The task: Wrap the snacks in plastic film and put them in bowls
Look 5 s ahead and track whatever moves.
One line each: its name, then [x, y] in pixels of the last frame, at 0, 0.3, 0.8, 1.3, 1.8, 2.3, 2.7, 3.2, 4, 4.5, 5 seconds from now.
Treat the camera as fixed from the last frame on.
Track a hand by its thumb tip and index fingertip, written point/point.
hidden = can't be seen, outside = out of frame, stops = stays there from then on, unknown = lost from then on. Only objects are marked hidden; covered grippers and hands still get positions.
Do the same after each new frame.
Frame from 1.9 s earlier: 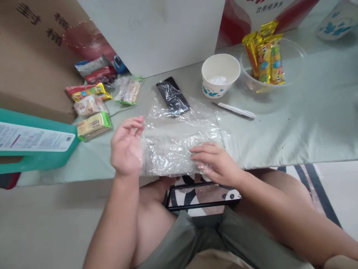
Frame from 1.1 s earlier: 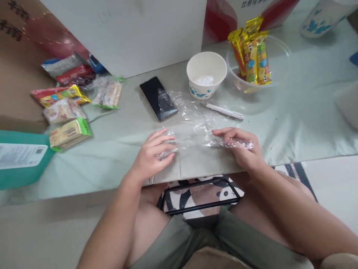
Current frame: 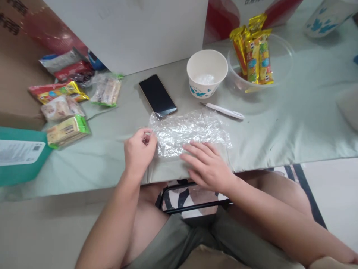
clear plastic film: [189, 134] [184, 132] [190, 135] [195, 142] [201, 133] [200, 133] [199, 135] [197, 135] [205, 134] [201, 140] [195, 142]
left hand: [153, 137]/[153, 135] [152, 131]/[141, 120] [169, 146]/[166, 128] [166, 144]/[178, 134] [188, 171]/[191, 143] [179, 143]/[181, 146] [181, 144]/[177, 139] [182, 150]/[181, 138] [189, 153]/[188, 132] [186, 147]/[179, 155] [184, 150]/[187, 139]
right hand: [192, 167]/[182, 157] [192, 159]/[187, 149] [199, 153]/[193, 143] [199, 159]/[198, 162] [208, 143]/[210, 137] [205, 144]/[208, 138] [204, 148]/[203, 140] [208, 142]/[209, 133] [224, 130]/[223, 126] [222, 131]/[218, 130] [205, 141]/[200, 136]

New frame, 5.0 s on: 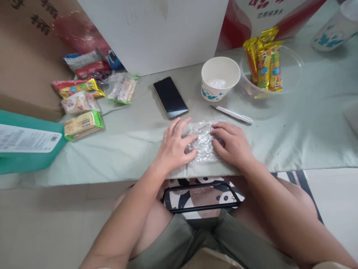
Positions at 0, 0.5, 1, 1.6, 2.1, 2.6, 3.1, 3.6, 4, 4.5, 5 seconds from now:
clear plastic film: [204, 140] [205, 141] [217, 157] [205, 125] [204, 140] [203, 136] [206, 133] [203, 139] [202, 143] [200, 142] [198, 145]
left hand: [193, 148]/[195, 138] [200, 162]/[202, 150] [196, 151]/[196, 153] [191, 133]/[190, 132] [188, 136]/[187, 134] [190, 138]/[187, 133] [193, 139]/[192, 132] [199, 144]/[200, 141] [199, 146]/[201, 142] [201, 148]/[202, 139] [197, 147]/[197, 143]
right hand: [213, 140]/[209, 135] [216, 137]/[212, 135] [233, 127]/[231, 123] [213, 130]/[215, 127] [220, 132]/[218, 132] [216, 133]/[221, 127] [213, 138]/[223, 143] [207, 143]/[209, 137] [204, 149]/[209, 145] [204, 148]/[206, 143] [203, 147]/[202, 141]

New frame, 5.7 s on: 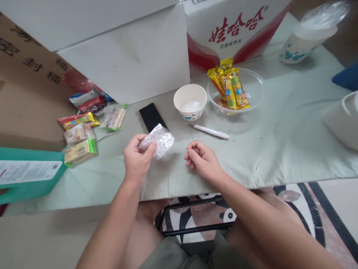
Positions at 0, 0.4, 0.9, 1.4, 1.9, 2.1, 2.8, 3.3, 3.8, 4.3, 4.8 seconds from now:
clear plastic film: [158, 141] [175, 125] [193, 108] stops
green-edged cracker packet: [116, 117] [116, 117] [116, 117] [116, 117] [116, 117] [118, 123] [165, 157] [170, 142] [162, 141] [143, 137] [175, 146]
clear plastic film: [109, 117] [109, 117] [109, 117] [109, 117] [109, 117] [117, 122] [164, 155] [172, 139] [165, 139] [145, 136] [176, 144]
white utility knife: [210, 132] [210, 132] [210, 132] [210, 132] [210, 132] [210, 132] [210, 132] [209, 131] [189, 144] [179, 155] [194, 142]
left hand: [158, 141]/[153, 140] [189, 101]/[195, 101] [178, 121]/[180, 126] [142, 163]/[127, 171] [90, 159]/[84, 177] [90, 159]/[83, 177] [158, 166]/[163, 139] [167, 142]/[161, 135] [164, 149]/[156, 143] [144, 140]/[135, 138] [183, 156]/[170, 138]
right hand: [185, 150]/[187, 152] [188, 148]/[190, 152] [184, 157]/[187, 158] [178, 170]/[188, 175] [109, 138]/[104, 121] [119, 136]/[114, 123] [170, 178]/[161, 168] [212, 139]/[213, 132] [196, 152]/[195, 154] [191, 158]/[192, 163] [201, 147]/[200, 138]

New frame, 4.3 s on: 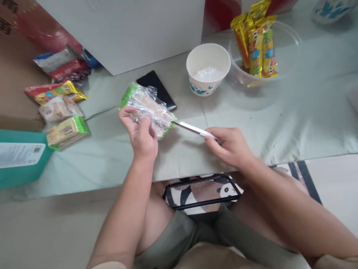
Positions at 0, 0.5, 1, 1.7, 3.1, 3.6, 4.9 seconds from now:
green-edged cracker packet: [148, 111] [187, 123] [188, 132] [190, 136] [169, 131] [178, 125] [177, 129]
clear plastic film: [150, 109] [188, 120] [185, 129] [179, 130] [162, 127] [167, 123] [180, 130]
white utility knife: [197, 131] [213, 117] [217, 119] stops
left hand: [150, 114]/[137, 112] [195, 134]/[181, 113] [179, 126]/[176, 119] [165, 115]/[165, 120] [138, 113]/[135, 103] [130, 114]/[134, 115] [152, 134]/[152, 136]
right hand: [207, 136]/[205, 142] [215, 124]/[213, 115] [196, 142]/[191, 130] [208, 133]/[198, 125] [199, 145]/[199, 135] [220, 126]/[212, 130] [215, 129]/[213, 132]

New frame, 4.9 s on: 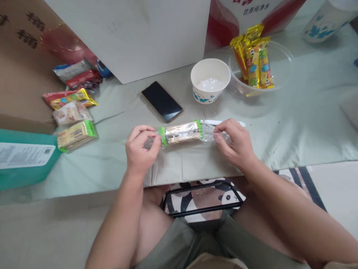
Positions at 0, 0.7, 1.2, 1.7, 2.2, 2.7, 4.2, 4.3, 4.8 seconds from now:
green-edged cracker packet: [181, 133] [183, 137] [184, 139] [184, 139] [187, 139] [186, 139] [330, 50] [324, 51] [284, 58]
clear plastic film: [185, 134] [182, 141] [186, 148] [178, 157] [188, 160] [186, 160] [196, 147] [195, 146] [197, 149]
left hand: [158, 137]/[158, 139] [157, 144]/[154, 151] [169, 155]/[162, 168] [155, 141]/[152, 147] [180, 156]/[181, 140] [167, 150]/[173, 138] [160, 129]/[156, 131] [161, 129]/[157, 131] [163, 130]/[159, 132]
right hand: [217, 134]/[215, 137] [214, 138]/[202, 136] [213, 141]/[209, 136] [206, 150]/[211, 156] [205, 152]/[198, 139] [201, 146]/[197, 148] [314, 66]/[341, 45] [307, 66]/[338, 42] [278, 73]/[294, 49]

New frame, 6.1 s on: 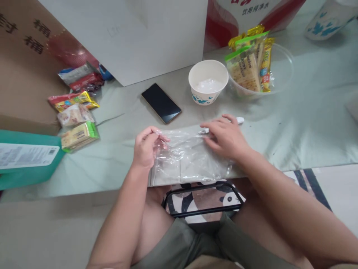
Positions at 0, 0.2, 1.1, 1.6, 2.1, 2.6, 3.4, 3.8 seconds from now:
clear plastic film: [191, 155] [191, 155] [203, 153] [200, 150] [198, 150] [197, 149] [188, 140] [193, 140]
left hand: [160, 135]/[158, 137] [155, 134]/[155, 136] [172, 144]/[167, 132] [157, 139]/[156, 129] [156, 140]/[152, 128] [156, 129]/[150, 128] [138, 124]/[132, 124] [150, 126]/[145, 124]
right hand: [206, 135]/[201, 128] [215, 126]/[215, 127] [239, 102]/[241, 109] [240, 103]/[241, 110] [238, 105]/[241, 111] [239, 106]/[239, 112] [213, 133]/[210, 130] [231, 111]/[226, 116]

